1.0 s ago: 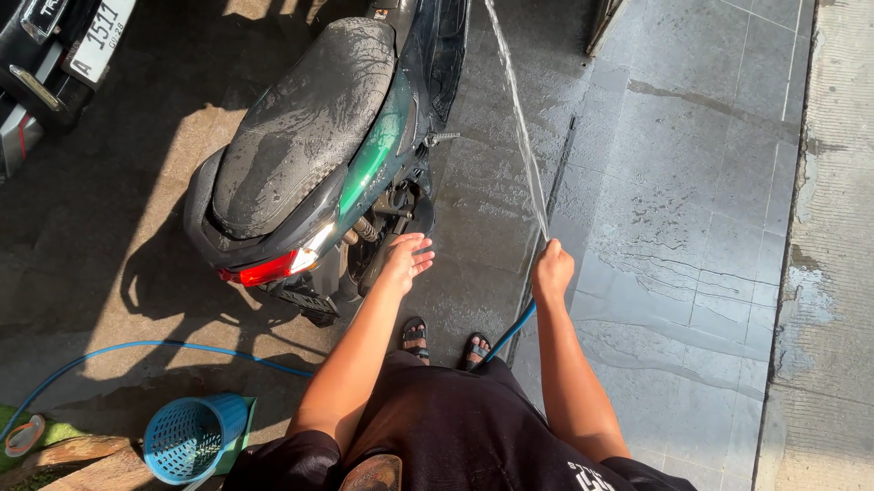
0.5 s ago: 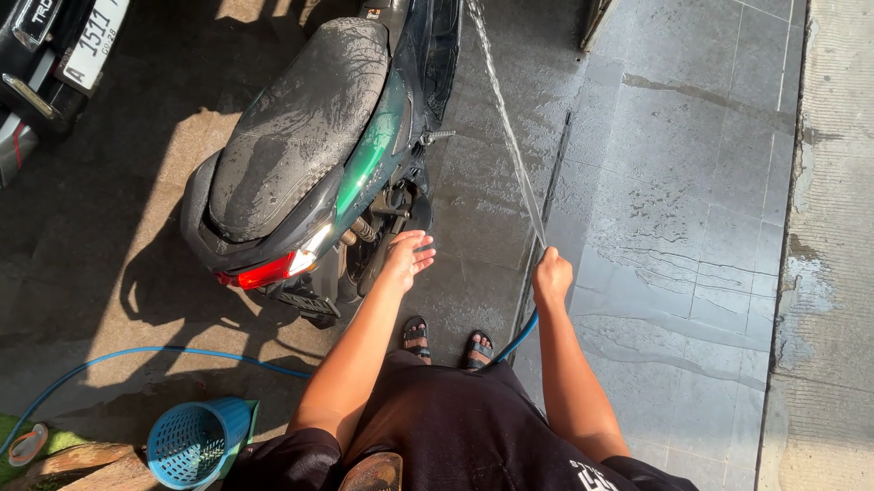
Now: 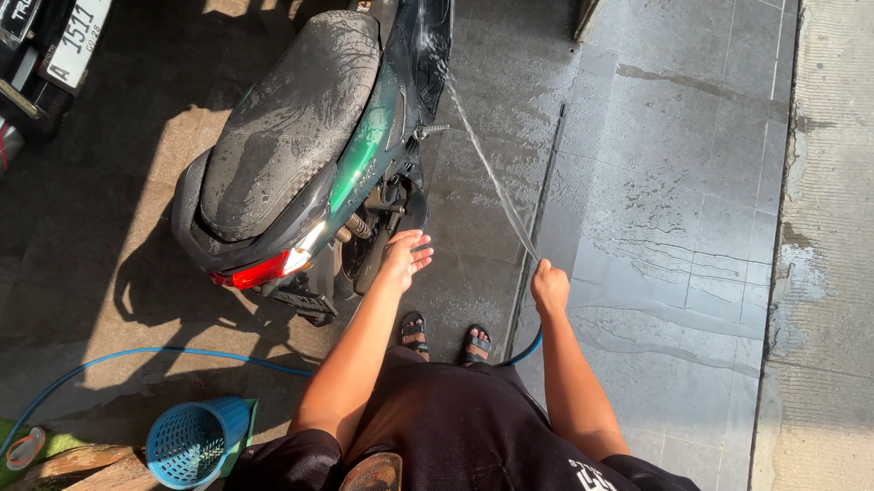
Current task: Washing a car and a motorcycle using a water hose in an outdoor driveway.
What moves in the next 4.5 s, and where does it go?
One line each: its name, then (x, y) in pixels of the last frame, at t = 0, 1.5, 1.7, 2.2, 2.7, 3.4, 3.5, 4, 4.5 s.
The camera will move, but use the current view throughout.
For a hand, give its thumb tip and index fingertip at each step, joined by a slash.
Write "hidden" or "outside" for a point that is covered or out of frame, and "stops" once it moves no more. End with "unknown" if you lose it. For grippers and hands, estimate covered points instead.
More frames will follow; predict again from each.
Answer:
blue water hose: (530, 349) (541, 363) (545, 369) (572, 328) (630, 255) (648, 133) (640, 135) (633, 115) (625, 130)
left hand: (416, 237)/(420, 232) (430, 243)/(434, 237) (435, 244)/(438, 239) (464, 246)/(467, 241) (490, 217)/(492, 214) (535, 94)/(535, 93) (534, 87)/(533, 87) (565, 54)/(560, 57) (581, 45)/(577, 50)
right hand: (547, 261)/(540, 278) (547, 279)/(546, 297) (549, 284)/(549, 300) (604, 254)/(597, 275) (673, 175)/(663, 196) (664, 43)/(659, 69) (650, 48)/(647, 73) (636, 45)/(628, 71) (626, 64)/(619, 88)

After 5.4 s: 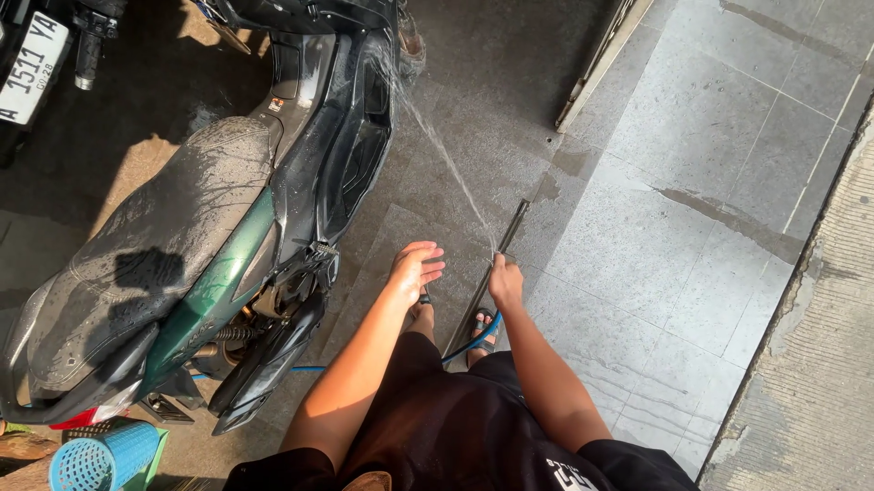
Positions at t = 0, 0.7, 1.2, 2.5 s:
blue water hose: (489, 330) (491, 331) (498, 344) (468, 314)
left hand: (427, 249)/(433, 244) (423, 252)/(429, 247) (428, 254)/(433, 249) (400, 287)/(402, 280)
right hand: (501, 255)/(497, 274) (509, 257)/(505, 275) (522, 268)/(518, 285) (471, 261)/(472, 278)

